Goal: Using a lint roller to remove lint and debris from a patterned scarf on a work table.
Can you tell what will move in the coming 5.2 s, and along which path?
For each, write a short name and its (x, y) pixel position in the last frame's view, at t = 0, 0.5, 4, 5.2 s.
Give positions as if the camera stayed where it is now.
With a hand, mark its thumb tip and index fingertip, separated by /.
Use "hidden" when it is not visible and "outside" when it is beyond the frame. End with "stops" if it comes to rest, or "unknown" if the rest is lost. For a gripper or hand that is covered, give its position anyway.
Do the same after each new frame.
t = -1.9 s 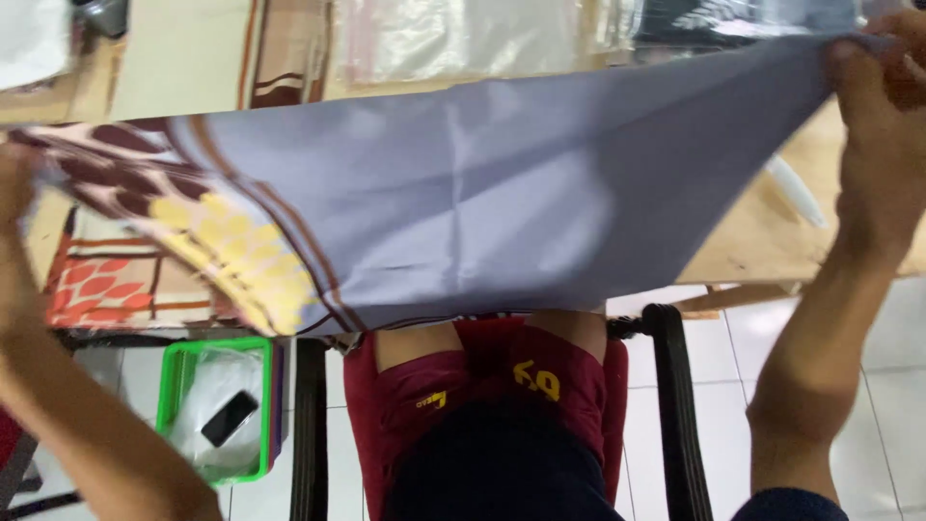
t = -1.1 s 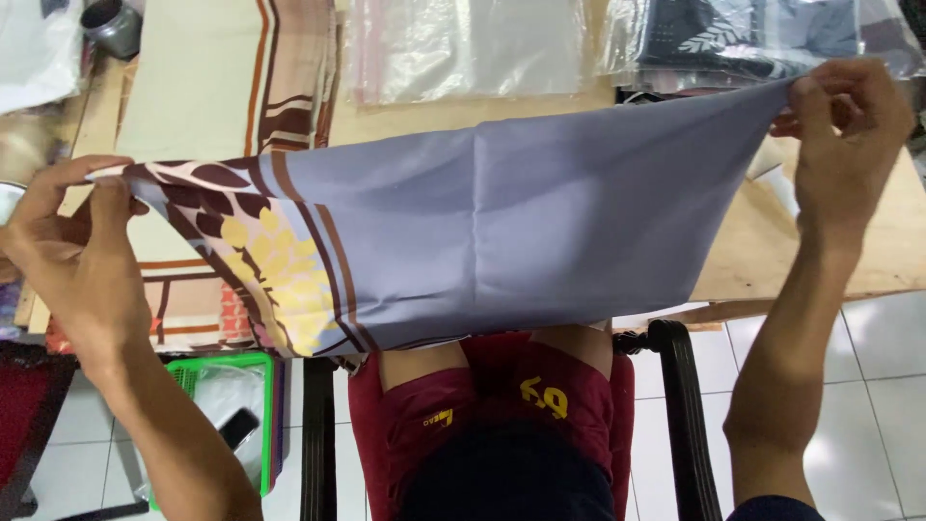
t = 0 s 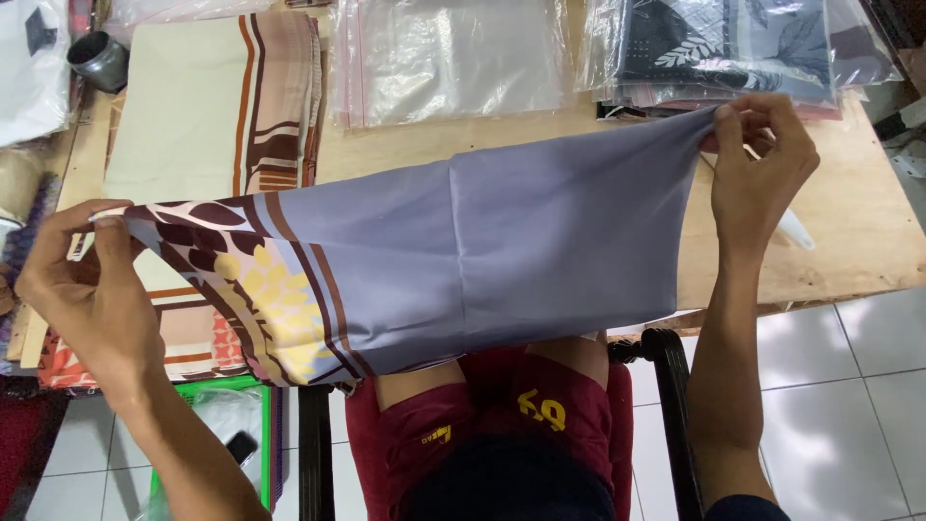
gray scarf with floral border: (446, 249) (433, 268) (459, 429) (509, 230)
left hand: (104, 219)/(123, 210) (142, 215)/(163, 203) outside/(8, 437) (233, 124)/(245, 116)
right hand: (728, 110)/(725, 111) (642, 133)/(657, 136) unknown

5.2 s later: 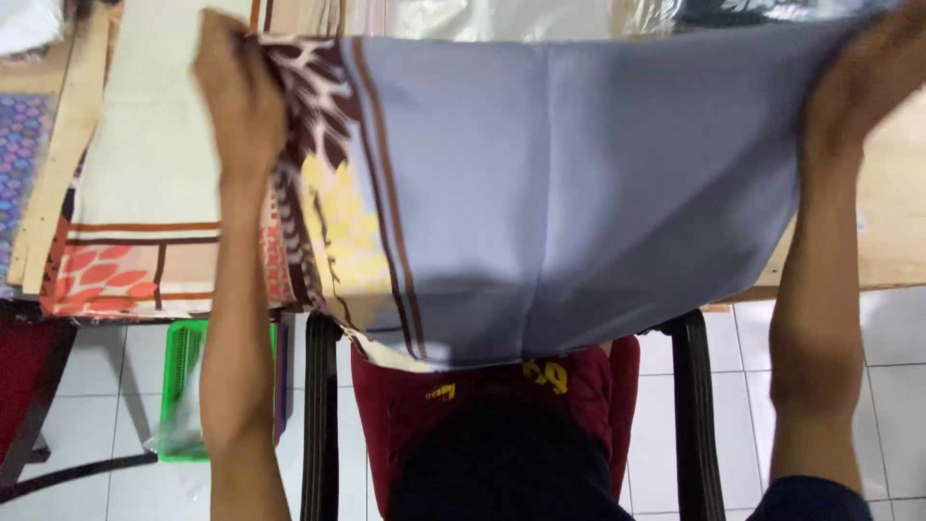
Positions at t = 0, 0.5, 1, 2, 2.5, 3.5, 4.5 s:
gray scarf with floral border: (538, 195) (543, 174) (534, 173) (541, 181) (526, 165) (512, 169) (523, 175)
left hand: (241, 49)/(254, 40) (319, 75)/(341, 69) (343, 74)/(341, 36) (421, 328)/(419, 304) (360, 314)/(328, 292) (315, 302)/(312, 314) (324, 314)/(316, 305)

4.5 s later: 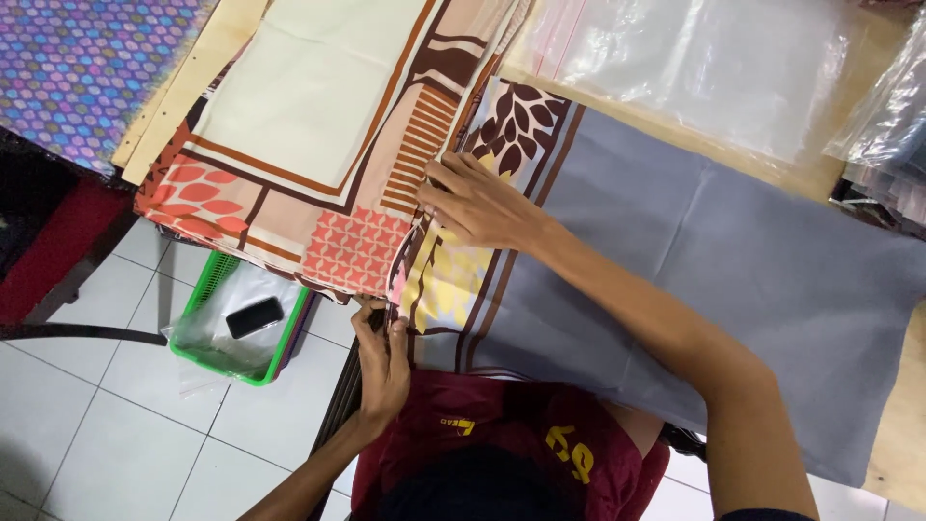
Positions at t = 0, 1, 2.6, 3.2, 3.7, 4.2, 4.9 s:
white lint roller: outside outside hidden (721, 278) (544, 136) (533, 130) (560, 176)
left hand: (395, 326)/(391, 313) (404, 332)/(408, 339) (511, 385)/(530, 357) (490, 316)/(493, 258) (488, 316)/(497, 262) (487, 314)/(495, 260) (523, 283)/(510, 226)
right hand: (430, 209)/(423, 200) (495, 77)/(502, 90) unknown

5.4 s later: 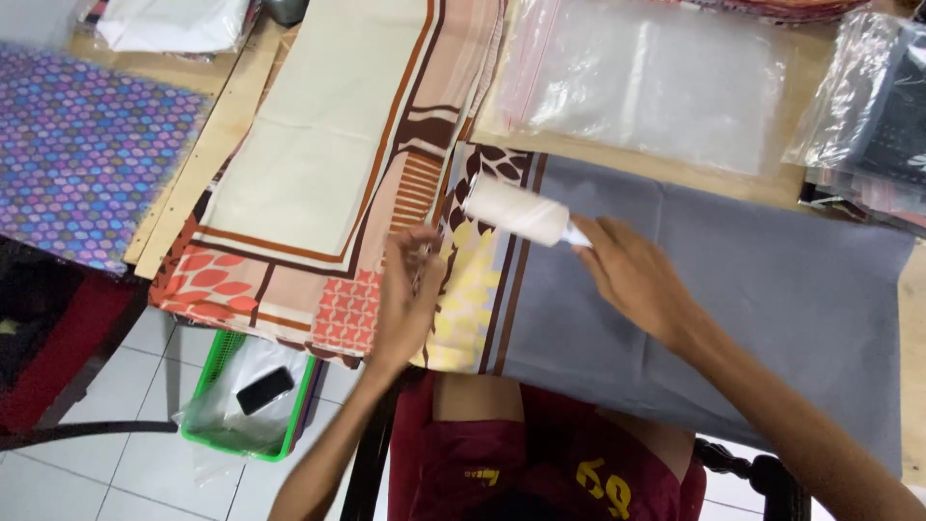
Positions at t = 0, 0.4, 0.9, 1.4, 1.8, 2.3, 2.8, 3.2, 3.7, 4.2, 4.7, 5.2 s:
white lint roller: (540, 220) (507, 243) (519, 345) (556, 247) (562, 253) (573, 206) (628, 202) (597, 229) (572, 314) (618, 351) (695, 369) (710, 389)
left hand: (440, 257)/(437, 229) (514, 177)/(520, 181) (512, 189)/(514, 186) (514, 303)/(485, 236) (535, 323)/(499, 235) (519, 234)/(515, 185) (529, 201)/(518, 158) (555, 216)/(560, 173) (554, 209)/(563, 168) (546, 235)/(555, 197) (551, 329)/(543, 268) (560, 336)/(550, 267)
right hand: (578, 247)/(573, 226) (542, 263)/(541, 254) (567, 369)/(558, 339) (593, 270)/(591, 259) (605, 274)/(603, 256) (593, 259)/(586, 234) (624, 251)/(610, 247) (611, 275)/(594, 268) (587, 375)/(571, 353) (593, 411)/(583, 398) (676, 435)/(659, 428) (700, 460)/(676, 447)

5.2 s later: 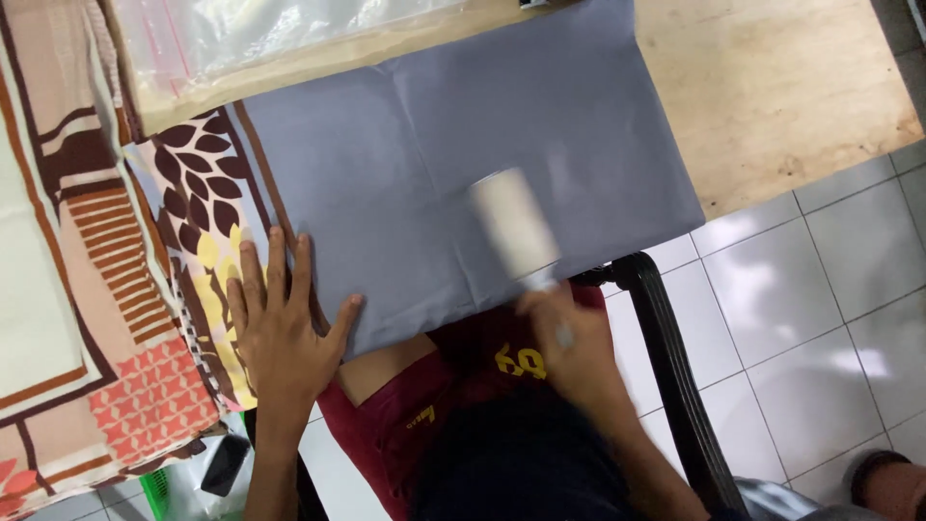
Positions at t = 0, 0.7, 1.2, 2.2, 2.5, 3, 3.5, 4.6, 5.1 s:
white lint roller: (525, 250) (601, 218) (616, 228) (615, 132) (541, 141) (652, 46) (465, 120) (470, 162) (656, 66)
left hand: (358, 297)/(304, 236) (362, 298)/(307, 236) (360, 301)/(306, 237) (426, 165)/(404, 97) (409, 159)/(384, 90) (406, 152)/(378, 83) (407, 154)/(369, 80) (401, 150)/(366, 77) (400, 147)/(366, 75)
right hand: (544, 319)/(523, 319) (607, 276)/(587, 278) (629, 286)/(610, 282) (618, 187)/(632, 167) (560, 189)/(570, 164) (654, 104)/(667, 82) (495, 167)/(496, 142) (502, 210)/(501, 185) (650, 136)/(663, 109)

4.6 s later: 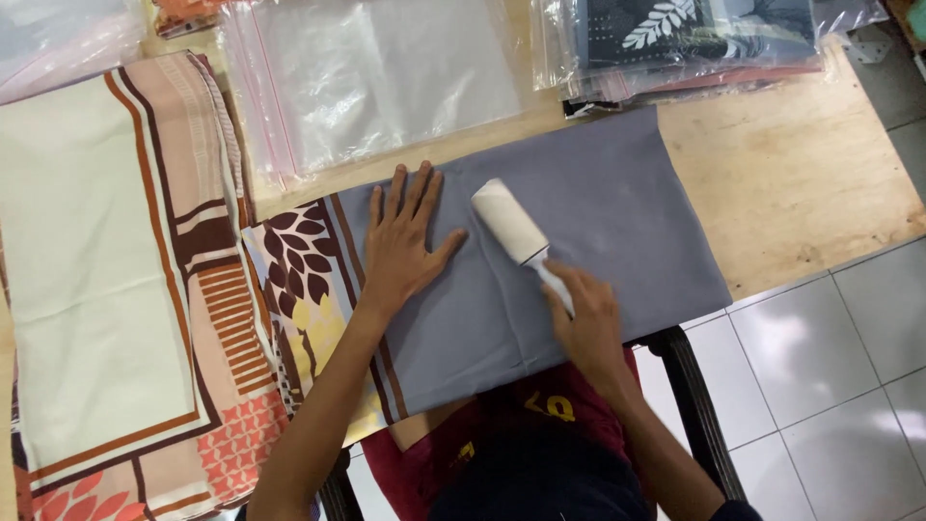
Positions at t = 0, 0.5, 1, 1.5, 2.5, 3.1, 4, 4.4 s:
white lint roller: (524, 243) (684, 167) (633, 188) (545, 249) (684, 234) (671, 264) (615, 304) (662, 285)
left hand: (467, 233)/(441, 175) (467, 231)/(441, 173) (467, 231)/(440, 174) (469, 232)/(441, 174) (467, 232)/(440, 176) (468, 231)/(442, 172) (471, 237)/(445, 176) (481, 269)/(470, 199)
right hand: (551, 284)/(551, 263) (681, 223)/(691, 202) (634, 241)/(643, 221) (567, 299)/(569, 277) (671, 286)/(687, 266) (661, 320)/(674, 296) (610, 367)/(627, 344) (658, 341)/(672, 317)

